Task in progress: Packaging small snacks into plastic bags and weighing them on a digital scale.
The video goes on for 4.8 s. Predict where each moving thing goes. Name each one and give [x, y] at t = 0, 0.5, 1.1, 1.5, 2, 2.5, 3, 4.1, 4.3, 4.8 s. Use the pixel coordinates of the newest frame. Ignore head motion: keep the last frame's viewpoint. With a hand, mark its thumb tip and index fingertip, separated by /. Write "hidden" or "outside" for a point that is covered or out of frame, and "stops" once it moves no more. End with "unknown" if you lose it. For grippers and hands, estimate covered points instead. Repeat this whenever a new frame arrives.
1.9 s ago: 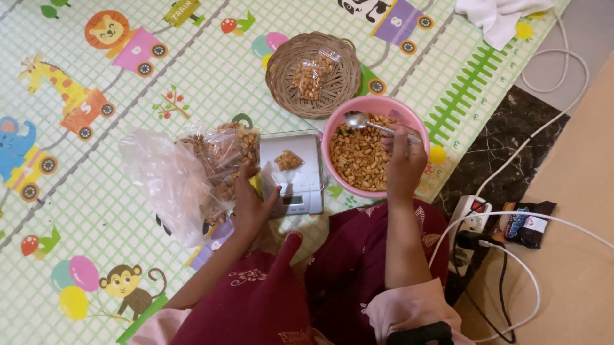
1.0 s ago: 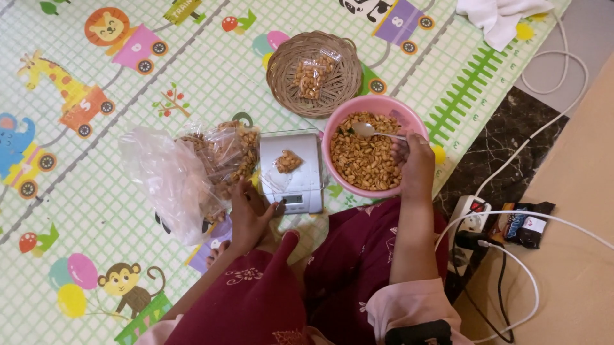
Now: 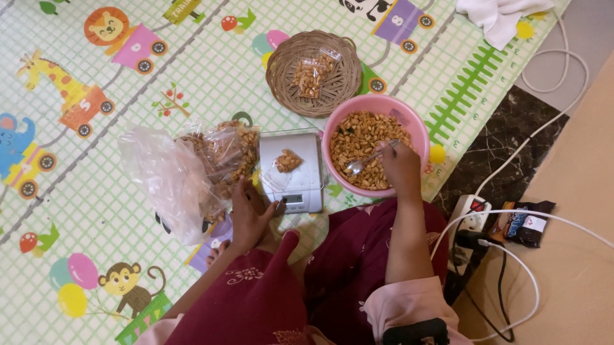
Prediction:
metal spoon: [369, 158] [373, 154] [378, 149] [348, 147] [321, 148] [354, 135] [370, 132] [412, 156] [412, 160] [405, 157]
left hand: [278, 205]/[242, 178] [280, 189]/[248, 164] [276, 182]/[249, 159] [295, 174]/[260, 140] [302, 169]/[272, 134] [282, 182]/[250, 151] [276, 195]/[242, 169] [273, 183]/[257, 181] [263, 182]/[259, 183] [289, 172]/[282, 173]
right hand: [381, 146]/[380, 157] [385, 141]/[385, 152] [394, 138]/[387, 145] [370, 138]/[361, 141] [332, 147]/[329, 146] [376, 133]/[368, 133] [402, 133]/[394, 133] [423, 154]/[428, 151] [430, 161]/[437, 163] [387, 138]/[398, 130]

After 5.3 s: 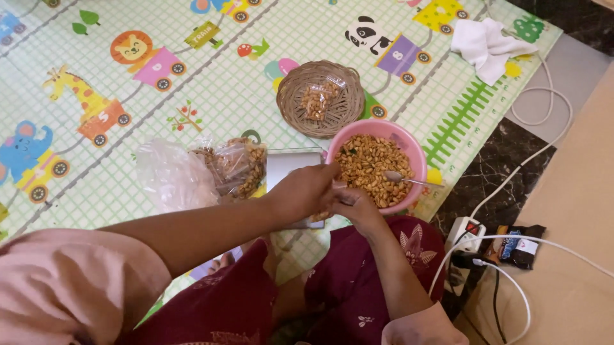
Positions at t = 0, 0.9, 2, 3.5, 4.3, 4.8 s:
left hand: [330, 199]/[334, 176] [319, 191]/[320, 190] [319, 184]/[321, 181] stops
right hand: [325, 206]/[323, 198] [327, 191]/[326, 185] [325, 185]/[325, 183] stops

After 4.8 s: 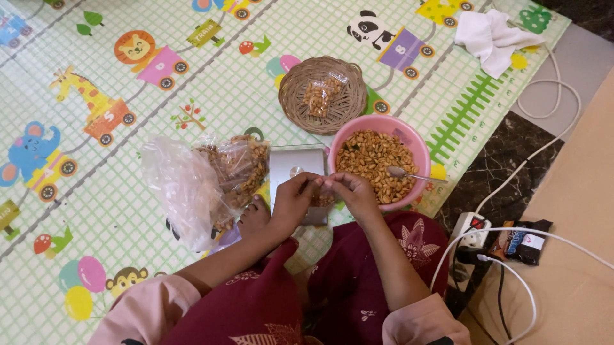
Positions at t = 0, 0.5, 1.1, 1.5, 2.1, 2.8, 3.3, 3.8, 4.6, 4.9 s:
small clear snack bag: [323, 195] [323, 196] [317, 201] [325, 200] [331, 179] [324, 184] [327, 190] [324, 179] [320, 190] [321, 189]
left hand: [319, 180]/[323, 183] [317, 186]/[319, 186] [312, 183]/[313, 185] [317, 184]/[321, 186] [327, 187]/[311, 168] [322, 200]/[317, 190] [325, 193]/[320, 183] [327, 199]/[317, 183] [322, 201]/[316, 188] [324, 196]/[318, 192]
right hand: [326, 182]/[325, 181] [324, 189]/[325, 189] [324, 189]/[330, 192] [330, 186]/[344, 191] [323, 193]/[329, 176] [328, 190]/[329, 176] [328, 184]/[333, 188] [328, 190]/[332, 176] [325, 188]/[327, 188] [323, 189]/[324, 183]

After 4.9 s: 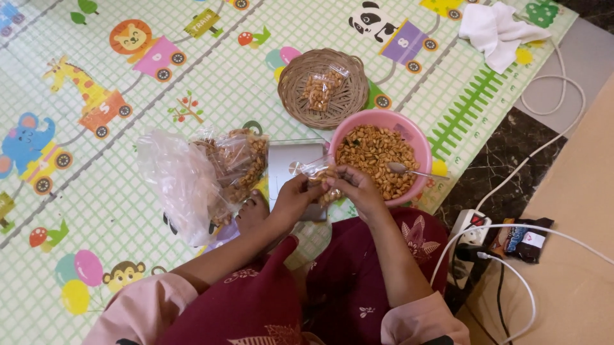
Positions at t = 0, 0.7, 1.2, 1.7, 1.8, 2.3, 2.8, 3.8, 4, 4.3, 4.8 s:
small clear snack bag: [323, 182] [315, 171] [317, 169] [328, 172] [325, 167] [321, 166] [317, 172] stops
left hand: [326, 189]/[320, 185] [320, 179]/[311, 174] [321, 185]/[309, 175] [317, 189]/[310, 173] [318, 187]/[311, 173] [321, 181]/[315, 178] [319, 177]/[311, 177] [312, 172]/[305, 169] [310, 172]/[305, 169] [309, 172]/[303, 167] [322, 187]/[307, 163]
right hand: [326, 183]/[326, 177] [322, 188]/[326, 174] [326, 182]/[325, 174] [327, 185]/[332, 164] [327, 183]/[331, 164] [326, 186]/[332, 162] [324, 189]/[330, 167] [324, 190]/[328, 166] [324, 189]/[329, 161] [323, 187]/[325, 177] [327, 186]/[331, 170]

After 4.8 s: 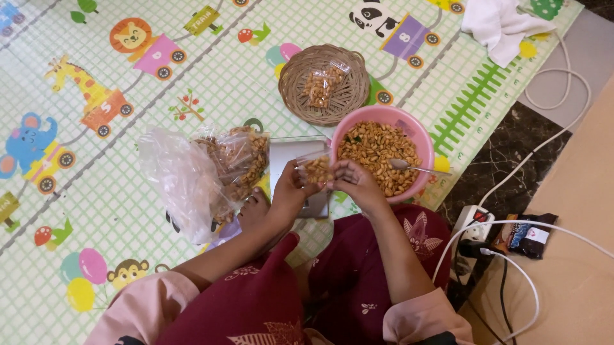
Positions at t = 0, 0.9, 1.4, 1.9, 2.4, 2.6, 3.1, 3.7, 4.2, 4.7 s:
metal spoon: [418, 169] [418, 169] [418, 169] [418, 169] [418, 169] [418, 169] [418, 169] [406, 167] stops
small clear snack bag: [317, 171] [317, 173] [315, 177] [319, 183] [322, 185] [328, 184] [321, 95] stops
left hand: [322, 186]/[307, 163] [314, 176]/[311, 172] [318, 172]/[313, 178] [317, 176]/[311, 183] [321, 179]/[314, 181] [309, 172]/[305, 167] [268, 173]/[268, 170] [242, 172]/[236, 161] [240, 170]/[240, 162] [287, 177]/[285, 172]
right hand: [327, 186]/[332, 169] [325, 186]/[329, 173] [320, 192]/[324, 178] [319, 189]/[326, 183] [318, 184]/[328, 183] [331, 179]/[334, 179] [359, 143]/[362, 136] [432, 171]/[441, 165] [419, 163]/[430, 151] [291, 198]/[309, 155]

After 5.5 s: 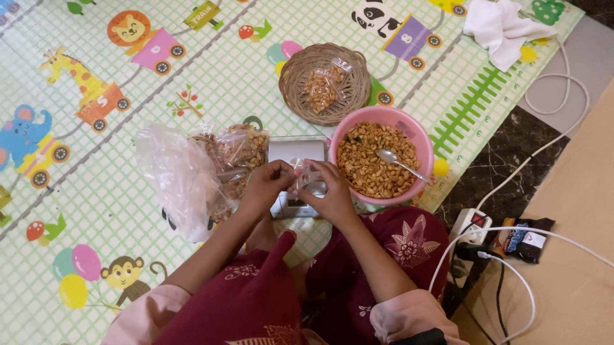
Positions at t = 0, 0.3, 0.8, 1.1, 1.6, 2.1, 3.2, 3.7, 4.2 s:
metal spoon: [403, 166] [403, 166] [403, 166] [403, 166] [403, 166] [404, 169] [385, 147] [388, 144] [371, 158]
small clear snack bag: [304, 181] [310, 182] [302, 190] [302, 196] stops
left hand: [296, 175]/[294, 175] [308, 209]/[304, 160] [304, 191]/[306, 174] [307, 189]/[314, 183] [304, 190]/[308, 184] stops
right hand: [293, 192]/[306, 160] [298, 192]/[305, 162] [309, 182]/[313, 161] [313, 186]/[313, 183] [339, 180]/[341, 179] [418, 181]/[413, 175] [392, 153]/[384, 149] [399, 151]/[392, 148] [378, 162]/[373, 160]

